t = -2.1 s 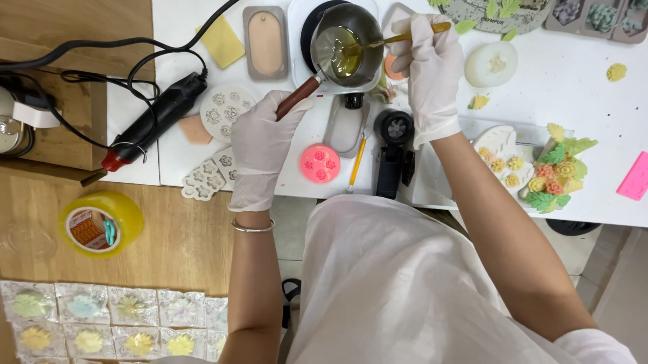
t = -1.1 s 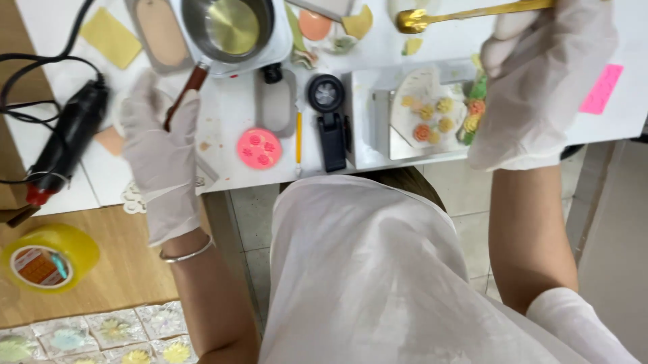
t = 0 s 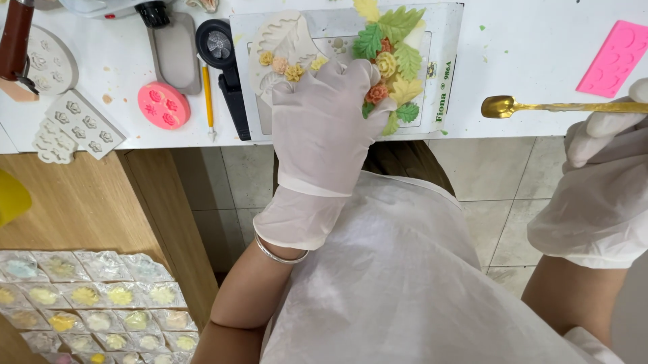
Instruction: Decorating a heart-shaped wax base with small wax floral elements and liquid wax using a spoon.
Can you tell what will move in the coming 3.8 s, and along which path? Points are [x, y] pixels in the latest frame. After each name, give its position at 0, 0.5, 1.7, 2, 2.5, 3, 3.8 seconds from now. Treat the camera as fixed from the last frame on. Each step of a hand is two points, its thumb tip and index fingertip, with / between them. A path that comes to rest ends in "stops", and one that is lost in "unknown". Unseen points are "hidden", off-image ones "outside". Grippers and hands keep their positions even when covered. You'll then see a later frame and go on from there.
long golden spoon: [572, 106] [535, 90] [524, 108] [522, 117] [513, 117] [515, 114] [506, 104]
orange wax rose: [377, 94] [358, 73] [372, 90] [371, 88] [372, 85] [371, 84] [356, 88]
left hand: [389, 105]/[365, 78] [338, 86]/[356, 53] [375, 99]/[365, 70] [376, 98]/[367, 71] [379, 97]/[368, 69] [381, 96]/[368, 71] [363, 98]/[351, 76]
right hand: outside/[619, 108] outside/[595, 95] [618, 121]/[561, 127] [609, 129]/[553, 134] [605, 129]/[542, 138] [602, 120]/[537, 134] [580, 96]/[521, 116]

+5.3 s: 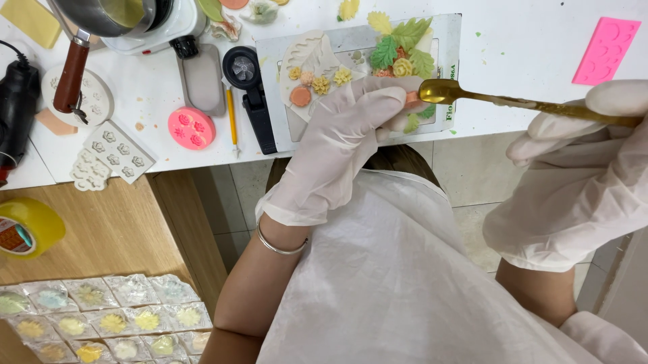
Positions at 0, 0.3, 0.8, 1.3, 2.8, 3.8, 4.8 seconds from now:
long golden spoon: [537, 106] [534, 109] [556, 93] [555, 104] [524, 139] [485, 133] [523, 131]
orange wax rose: [411, 98] [413, 97] [398, 92] [396, 94] [403, 106] stops
left hand: [395, 97]/[414, 85] [397, 100]/[411, 82] [401, 103]/[390, 77] [398, 107]/[385, 88] [375, 115]/[398, 98] [372, 115]/[397, 96] [370, 115]/[400, 97]
right hand: [612, 125]/[564, 122] [630, 143]/[578, 129] [628, 113]/[582, 107] [632, 116]/[587, 111] [586, 139]/[540, 151] [530, 128]/[489, 139] [595, 156]/[546, 151]

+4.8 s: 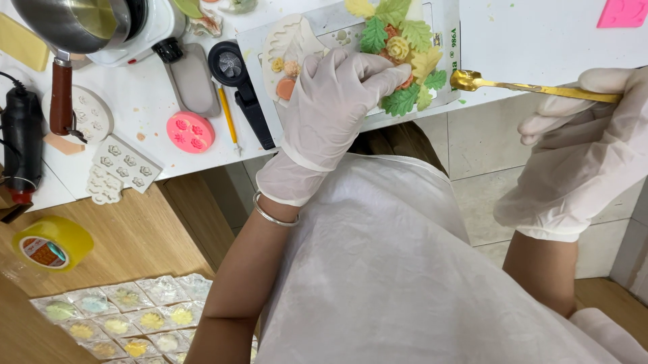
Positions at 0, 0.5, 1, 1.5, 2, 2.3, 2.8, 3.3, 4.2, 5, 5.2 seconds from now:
long golden spoon: [547, 89] [532, 77] [491, 79] [548, 15] outside outside outside outside outside outside outside
steel saucepan with wooden handle: [73, 17] [73, 17] [73, 17] [73, 17] [73, 17] [55, 0] outside outside stops
orange wax rose: [405, 80] [403, 79] [400, 81] [426, 74] stops
left hand: [372, 93]/[404, 69] [373, 93]/[402, 70] [368, 95]/[395, 69] [339, 126]/[325, 99] outside [13, 91]/[57, 100] [18, 87]/[57, 97] outside [450, 124]/[422, 115] [200, 207]/[208, 212] [162, 210]/[162, 216]
right hand: [635, 109]/[575, 109] [617, 75]/[558, 90] [565, 55]/[514, 82] outside/[587, 35] outside outside outside outside outside unknown

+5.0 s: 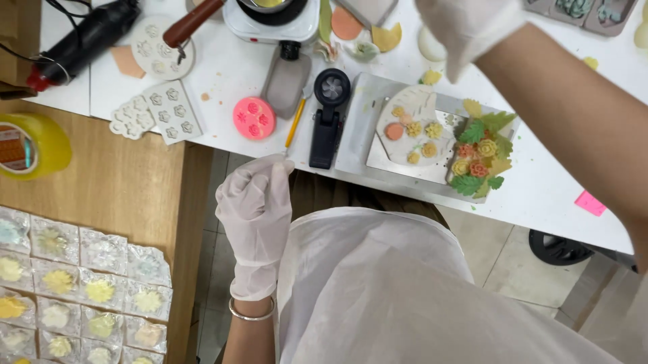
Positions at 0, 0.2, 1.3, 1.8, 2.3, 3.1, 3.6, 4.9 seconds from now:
long golden spoon: [337, 5] outside outside outside outside outside outside outside
steel saucepan with wooden handle: [261, 3] [261, 3] [261, 3] [261, 3] [261, 3] [261, 3] [261, 3] outside
small orange wax flower: [466, 151] [466, 151] [466, 151] [466, 151] [466, 151] [463, 131] [454, 134] [217, 31]
left hand: [283, 169]/[287, 177] [236, 157]/[234, 161] [383, 135]/[379, 102] [450, 151]/[439, 137] [484, 141]/[453, 135] [471, 136]/[447, 131] [431, 121]/[430, 136] [219, 35]/[216, 25]

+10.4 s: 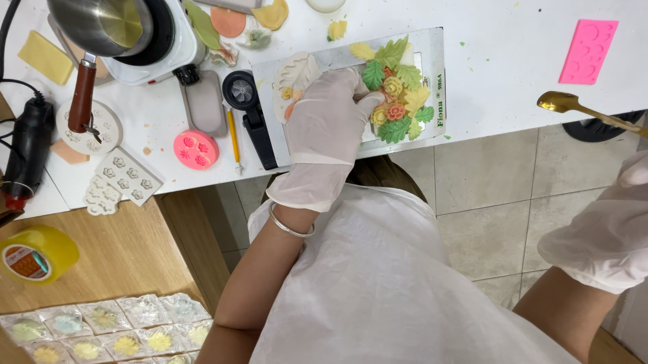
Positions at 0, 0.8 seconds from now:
long golden spoon: [602, 116] [624, 73]
left hand: [382, 97]/[360, 99] [274, 150]/[253, 124]
right hand: [642, 187]/[614, 189] outside

